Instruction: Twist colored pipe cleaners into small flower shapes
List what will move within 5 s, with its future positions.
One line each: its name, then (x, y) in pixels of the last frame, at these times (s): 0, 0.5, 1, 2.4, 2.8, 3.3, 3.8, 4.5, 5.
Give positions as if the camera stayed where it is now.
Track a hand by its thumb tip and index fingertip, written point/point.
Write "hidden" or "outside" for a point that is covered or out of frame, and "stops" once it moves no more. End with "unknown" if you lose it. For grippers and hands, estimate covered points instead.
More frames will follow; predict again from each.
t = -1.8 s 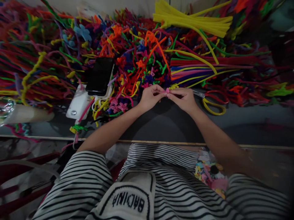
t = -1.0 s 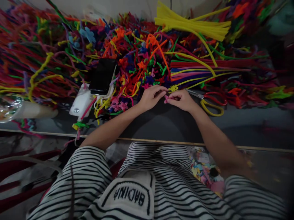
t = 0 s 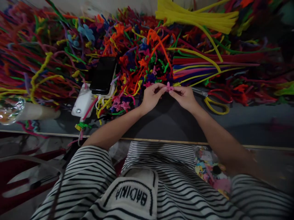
pink pipe cleaner flower: (169, 88) (170, 93) (169, 90) (170, 97) (168, 99) (169, 97) (170, 95) (168, 91) (171, 97)
left hand: (168, 87)/(166, 90) (172, 90)/(168, 95) (170, 88)/(165, 93) (166, 94)/(170, 92) (165, 97)/(168, 95) (165, 96)/(164, 97) (170, 92)/(166, 96) (166, 86)/(167, 89) (167, 95)/(169, 93)
right hand: (168, 91)/(166, 91) (169, 90)/(167, 92) (169, 92)/(167, 96) (167, 97)/(172, 100) (166, 99)/(168, 102) (168, 98)/(169, 100) (168, 97)/(170, 98) (165, 91)/(169, 94) (167, 98)/(172, 100)

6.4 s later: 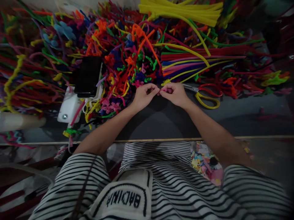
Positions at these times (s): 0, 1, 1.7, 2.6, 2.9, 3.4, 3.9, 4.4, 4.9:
pink pipe cleaner flower: (162, 91) (159, 88) (159, 90) (161, 93) (162, 96) (162, 90) (159, 92) (158, 92) (158, 86)
left hand: (161, 88)/(157, 92) (159, 86)/(159, 86) (159, 86)/(156, 88) (157, 92)/(158, 93) (160, 92)/(155, 92) (160, 87)/(158, 89) (159, 86)/(157, 93) (158, 86)/(157, 93) (162, 87)/(158, 94)
right hand: (159, 92)/(161, 95) (157, 90)/(158, 95) (157, 90)/(159, 96) (156, 93)/(161, 97) (158, 93)/(162, 98) (158, 89)/(159, 92) (156, 88)/(159, 96) (154, 91)/(158, 96) (157, 84)/(160, 90)

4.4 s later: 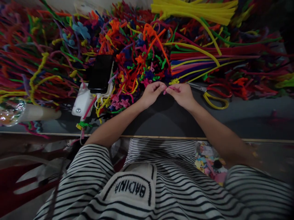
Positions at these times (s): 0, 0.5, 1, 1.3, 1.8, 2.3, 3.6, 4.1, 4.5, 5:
pink pipe cleaner flower: (166, 90) (166, 84) (167, 84) (166, 88) (166, 90) (168, 91) (169, 88) (168, 87) stops
left hand: (168, 84)/(165, 91) (170, 86)/(166, 92) (167, 80)/(165, 86) (167, 82)/(165, 88) (168, 83)/(166, 91) (169, 84)/(167, 92) (167, 85)/(165, 88) (167, 85)/(165, 89) (168, 86)/(168, 82) (166, 83)/(165, 84)
right hand: (162, 88)/(166, 94) (166, 82)/(168, 89) (166, 81)/(168, 90) (165, 84)/(167, 92) (167, 86)/(168, 94) (164, 87)/(167, 93) (165, 87)/(165, 90) (168, 85)/(167, 87) (168, 84)/(166, 88) (173, 86)/(167, 84)

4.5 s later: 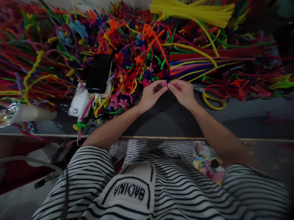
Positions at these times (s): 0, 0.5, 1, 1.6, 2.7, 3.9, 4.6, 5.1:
pink pipe cleaner flower: (165, 85) (166, 87) (173, 98) (169, 92) (166, 85) (168, 86) (170, 86) (168, 88)
left hand: (167, 87)/(167, 83) (165, 84)/(164, 84) (173, 99)/(173, 97) (169, 92)/(166, 86) (167, 86)/(161, 88) (167, 87)/(164, 85) (168, 86)/(165, 88) (166, 88)/(159, 93)
right hand: (167, 85)/(165, 88) (171, 87)/(166, 85) (176, 82)/(169, 82) (171, 89)/(163, 89) (165, 86)/(164, 91) (162, 90)/(165, 91) (164, 90)/(165, 86) (164, 89)/(164, 90)

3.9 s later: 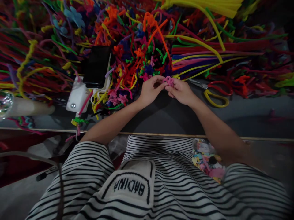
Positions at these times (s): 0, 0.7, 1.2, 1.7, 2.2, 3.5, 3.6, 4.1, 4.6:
pink pipe cleaner flower: (169, 81) (172, 81) (169, 84) (168, 82) (170, 86) (170, 88) (170, 89) (170, 88) (169, 84)
left hand: (168, 83)/(165, 81) (170, 82)/(166, 84) (168, 83)/(160, 89) (166, 81)/(163, 85) (167, 86)/(169, 84) (162, 87)/(166, 87) (162, 88)/(166, 87) (168, 87)/(164, 90) (167, 82)/(166, 82)
right hand: (163, 86)/(166, 87) (165, 87)/(166, 81) (165, 85)/(165, 86) (166, 83)/(167, 86) (167, 89)/(170, 90) (169, 89)/(170, 87) (167, 90)/(170, 87) (166, 91)/(166, 83) (166, 86)/(169, 88)

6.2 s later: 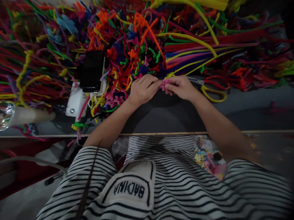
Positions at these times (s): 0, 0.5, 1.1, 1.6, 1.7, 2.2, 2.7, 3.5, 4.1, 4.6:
pink pipe cleaner flower: (165, 86) (165, 86) (161, 82) (163, 82) (163, 80) (160, 81) (162, 82) (163, 81) (160, 83) (159, 83)
left hand: (159, 86)/(161, 83) (157, 89)/(159, 86) (161, 80)/(157, 87) (162, 77)/(158, 84) (162, 76)/(157, 84) (162, 77)/(160, 81) (164, 77)/(161, 86) (166, 78)/(164, 83) (165, 80)/(162, 86) (163, 80)/(162, 87)
right hand: (161, 86)/(165, 91) (162, 88)/(164, 93) (161, 83)/(159, 84) (159, 84)/(160, 88) (160, 83)/(160, 87) (159, 84)/(161, 87) (163, 79)/(164, 83) (164, 78)/(163, 74) (162, 81)/(163, 83) (162, 83)/(162, 83)

